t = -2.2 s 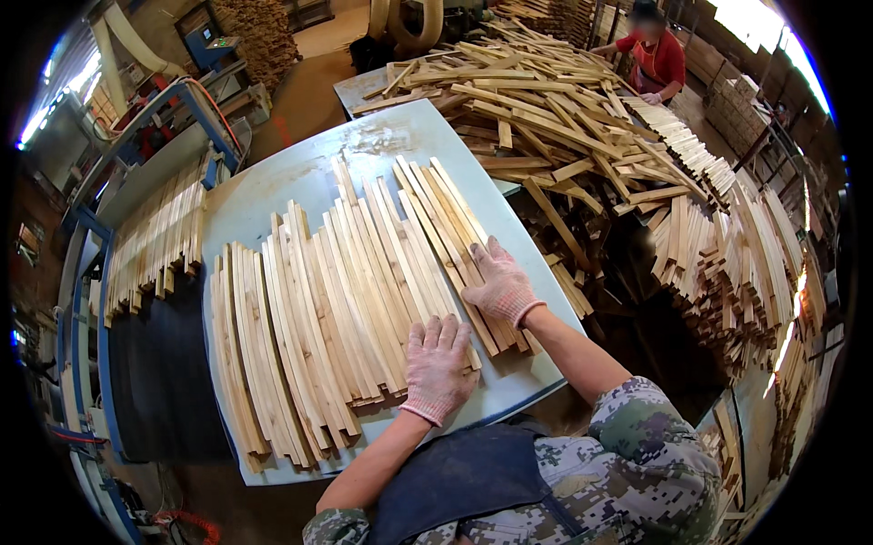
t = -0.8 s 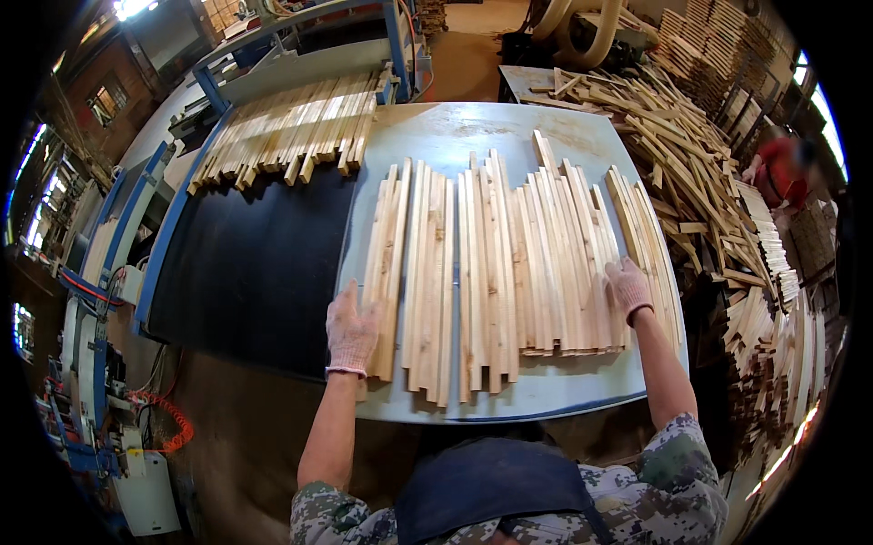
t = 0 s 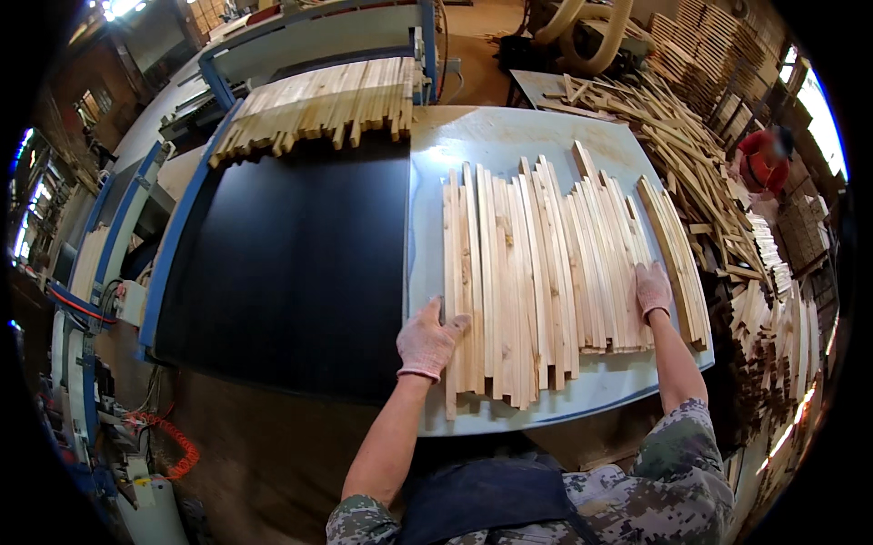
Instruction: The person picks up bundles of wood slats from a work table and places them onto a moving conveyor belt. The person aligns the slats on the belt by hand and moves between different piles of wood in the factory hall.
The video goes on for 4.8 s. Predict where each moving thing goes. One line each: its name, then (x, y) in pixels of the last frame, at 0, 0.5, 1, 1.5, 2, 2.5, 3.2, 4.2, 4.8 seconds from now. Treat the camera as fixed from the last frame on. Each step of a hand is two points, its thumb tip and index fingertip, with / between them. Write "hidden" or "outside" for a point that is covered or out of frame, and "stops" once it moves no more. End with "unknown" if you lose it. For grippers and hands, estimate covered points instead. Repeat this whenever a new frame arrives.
wide batch of wood slats: (539, 279) (545, 269) (538, 270) (535, 270) (532, 270) (355, 268) (148, 245) hidden hidden
left hand: (467, 317)/(437, 300) (466, 313)/(441, 295) (467, 315)/(448, 295) (469, 317)/(443, 294) (476, 311)/(438, 271) (314, 298)/(289, 273) (194, 284)/(179, 271) (459, 517)/(468, 511) outside
right hand: (641, 266)/(653, 264) (643, 251)/(646, 268) (640, 249)/(645, 264) (642, 248)/(646, 264) (642, 250)/(643, 270) (525, 258)/(538, 274) (280, 260)/(302, 267) outside/(447, 540) outside

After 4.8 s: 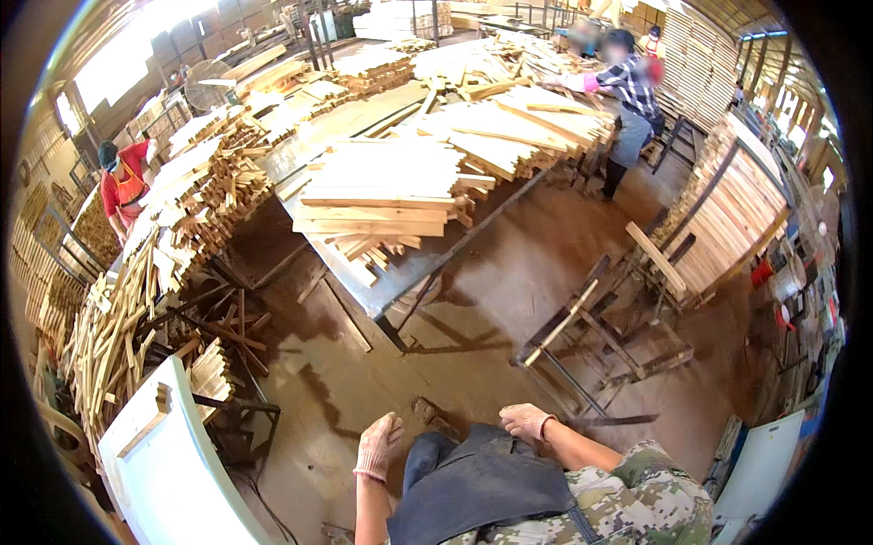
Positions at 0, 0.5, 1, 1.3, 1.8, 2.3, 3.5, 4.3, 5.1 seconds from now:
slat bundle with one protruding slat: (382, 184) (382, 184) (383, 181) (381, 192) (384, 191) (387, 188) (387, 187) (351, 175) (235, 472)
left hand: (388, 416)/(397, 417) (396, 285)/(400, 286) (393, 238)/(385, 249) (396, 235)/(385, 248) (387, 224)/(382, 230) (398, 220)/(382, 234) (410, 208)/(383, 217) (381, 202)/(338, 221) (284, 494)/(272, 527)
right hand: (500, 412)/(508, 414) (472, 316)/(469, 319) (432, 165)/(428, 170) (414, 151)/(416, 149) (406, 156)/(417, 159) (404, 157)/(416, 160) (403, 154)/(405, 159) (380, 135)/(381, 141) (195, 411)/(205, 411)

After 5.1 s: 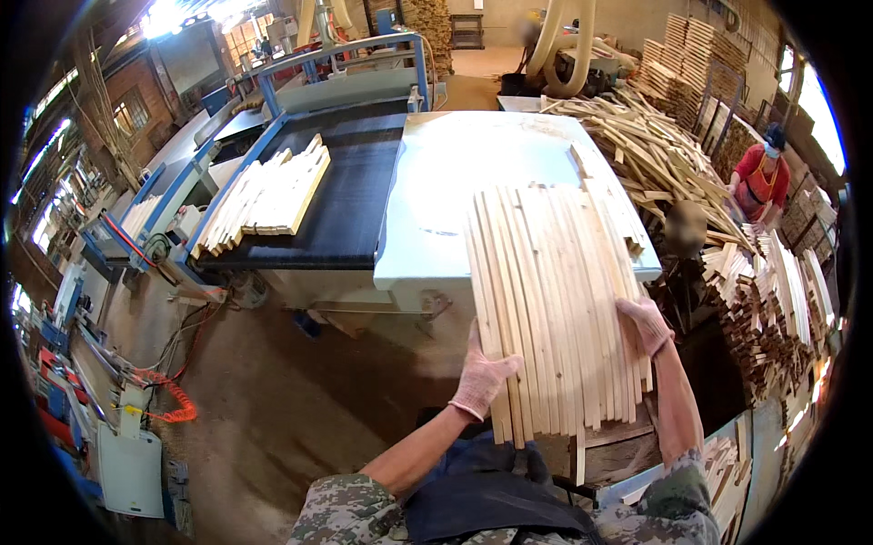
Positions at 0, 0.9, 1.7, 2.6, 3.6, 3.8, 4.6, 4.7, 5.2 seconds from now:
narrow bundle of wood slats: (611, 198) (611, 198) (611, 198) (611, 198) (611, 198) (604, 192) (561, 155) (517, 147) (391, 189)
slat bundle with one protruding slat: (552, 311) (480, 206) (463, 197) (331, 189) stops
left hand: (517, 359)/(488, 315) (456, 203)/(443, 195) (438, 219)/(429, 198) (325, 235)/(313, 214) (339, 213)/(330, 191) (347, 205)/(328, 188) (356, 192)/(337, 178) (357, 197)/(344, 179) (352, 211)/(347, 194)
right hand: (619, 300)/(613, 304) (530, 195)/(552, 204) (474, 288)/(493, 273) (336, 259)/(353, 247) (577, 198)/(604, 187) (603, 217)/(625, 202) (555, 172)/(578, 162) (508, 169)/(534, 157) (382, 205)/(409, 185)

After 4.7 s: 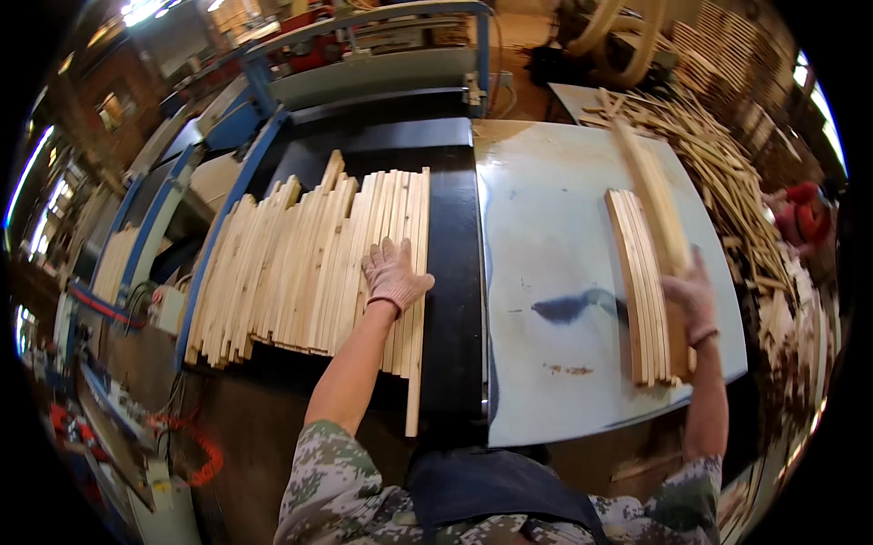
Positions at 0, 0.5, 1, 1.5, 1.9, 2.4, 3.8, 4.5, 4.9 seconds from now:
narrow bundle of wood slats: (664, 232) (487, 268) (452, 273) (443, 277) (452, 145) stops
slat bundle with one protruding slat: (385, 266) (405, 262) (383, 260) (383, 260) (407, 152) stops
left hand: (425, 277)/(397, 241) (427, 314)/(410, 277) (415, 315)/(403, 278) (407, 317)/(398, 279) (389, 306)/(374, 272) (179, 314)/(154, 300) (289, 427)/(308, 418) (348, 449)/(376, 445) (459, 441)/(476, 420)
right hand: (664, 279)/(680, 249) (473, 303)/(510, 268) (434, 302)/(460, 281) (432, 309)/(459, 275) (490, 335)/(510, 312) (514, 306)/(539, 282) (501, 341)/(524, 328) (518, 415)/(550, 398) (659, 339)/(688, 325)

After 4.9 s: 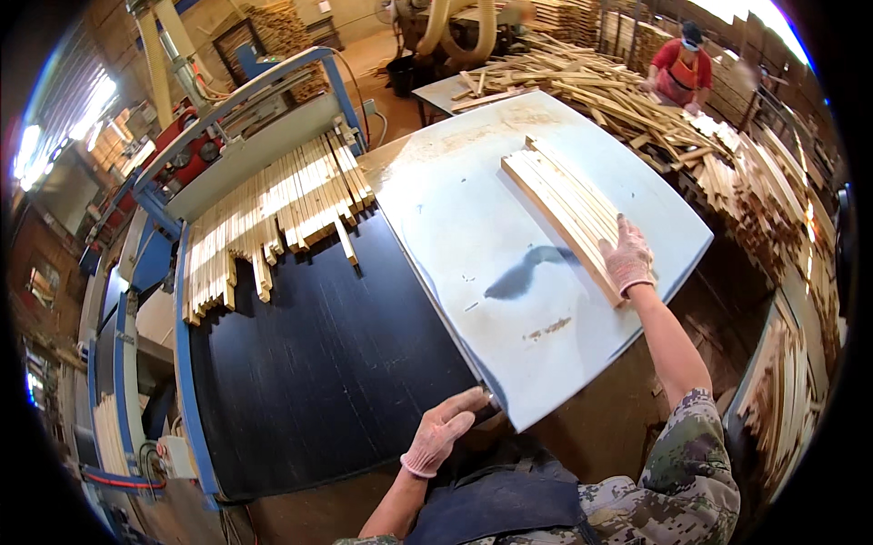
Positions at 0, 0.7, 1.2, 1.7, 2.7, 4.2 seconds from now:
small bundle of wood slats: (573, 215) (540, 244) (501, 269) (498, 257) (489, 249) (489, 249)
left hand: (472, 415)/(479, 391) (520, 335)/(487, 309) (526, 327)/(485, 302) (492, 300)/(458, 281) (698, 376)/(693, 365) (747, 189)/(741, 188)
right hand: (606, 241)/(624, 216) (569, 233)/(583, 239) (530, 261)/(543, 263) (558, 308)/(577, 287) (616, 513)/(607, 517) (801, 229)/(800, 231)

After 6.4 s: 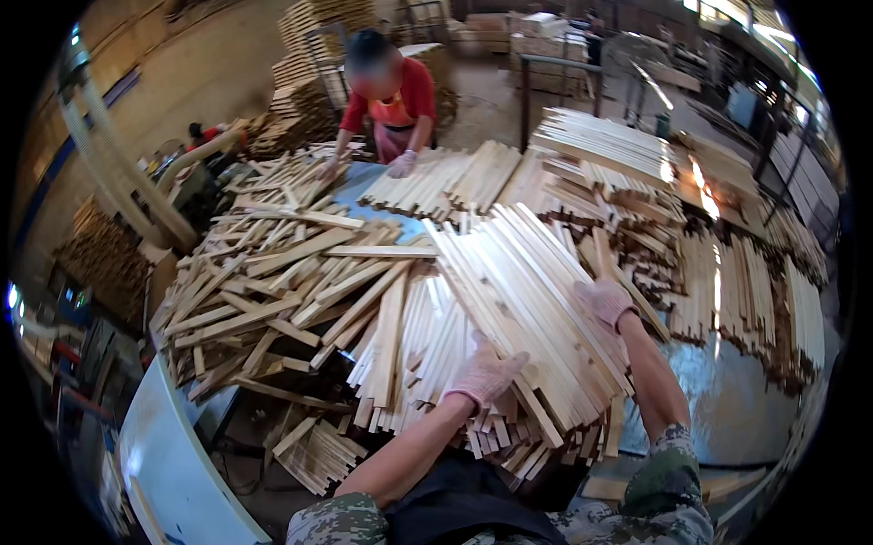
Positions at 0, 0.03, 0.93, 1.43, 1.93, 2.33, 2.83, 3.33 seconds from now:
flat bundle of pale wood slats: (532, 313) (529, 315) (518, 320) (307, 440) (229, 531) (211, 520) (189, 518) (174, 525)
left hand: (521, 358)/(467, 336) (521, 357)/(468, 335) (506, 366)/(462, 336) (322, 491)/(280, 465) outside (201, 532)/(196, 529) (165, 534)/(157, 538) outside
right hand: (574, 286)/(593, 295) (574, 285)/(592, 294) (588, 281)/(600, 294) (368, 385)/(393, 381) (246, 505)/(259, 493) (216, 491)/(226, 477) (193, 505)/(199, 497) (177, 516)/(184, 503)

